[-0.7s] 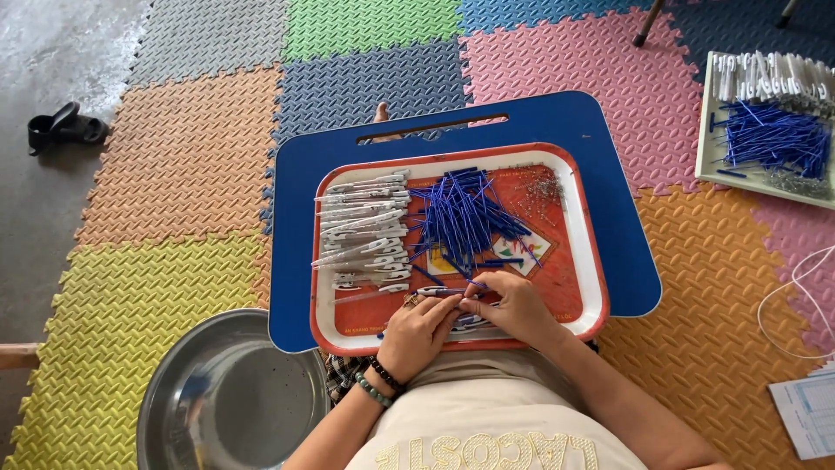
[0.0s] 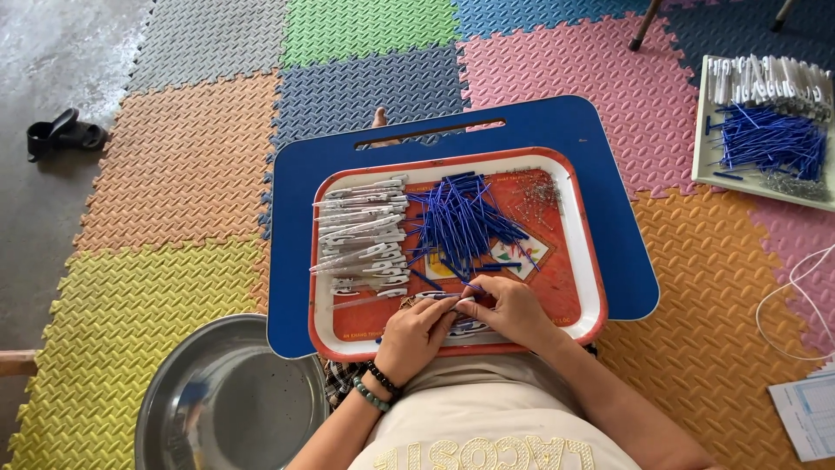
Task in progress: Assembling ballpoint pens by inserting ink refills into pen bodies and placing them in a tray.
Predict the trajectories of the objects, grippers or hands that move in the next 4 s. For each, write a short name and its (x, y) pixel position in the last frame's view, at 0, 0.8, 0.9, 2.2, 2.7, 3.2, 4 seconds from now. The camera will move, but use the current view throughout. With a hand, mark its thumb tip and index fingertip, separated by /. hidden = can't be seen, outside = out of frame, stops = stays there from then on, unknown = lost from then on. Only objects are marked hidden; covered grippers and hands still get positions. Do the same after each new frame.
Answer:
blue ink refill: (475, 290) (474, 291) (474, 290) (476, 289) (477, 288) (511, 270) (512, 276)
right hand: (460, 307)/(463, 300) (459, 308)/(464, 299) (459, 307)/(464, 299) (460, 305)/(465, 299) (460, 305)/(465, 299) (498, 264)/(483, 274) (513, 256)/(503, 286)

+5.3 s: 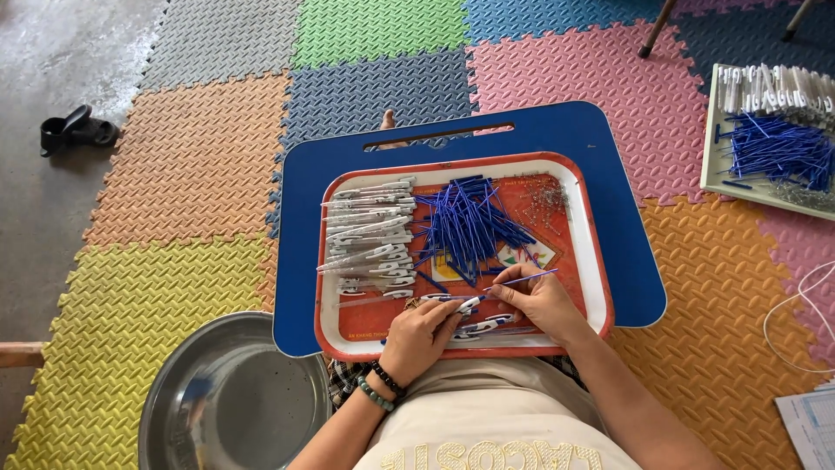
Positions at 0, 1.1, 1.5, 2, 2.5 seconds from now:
white and clear pen body: (455, 312) (451, 301) (453, 300) (445, 304) (439, 326)
blue ink refill: (521, 279) (505, 309) (504, 310) (500, 256) (516, 231)
left hand: (457, 315)/(462, 303) (449, 307)/(445, 273) (452, 308)/(444, 272) (444, 301)/(441, 271) (441, 330)/(454, 301)
right hand: (493, 290)/(499, 287) (457, 306)/(464, 303) (456, 298)/(463, 298) (468, 273)/(473, 261) (485, 229)/(474, 232)

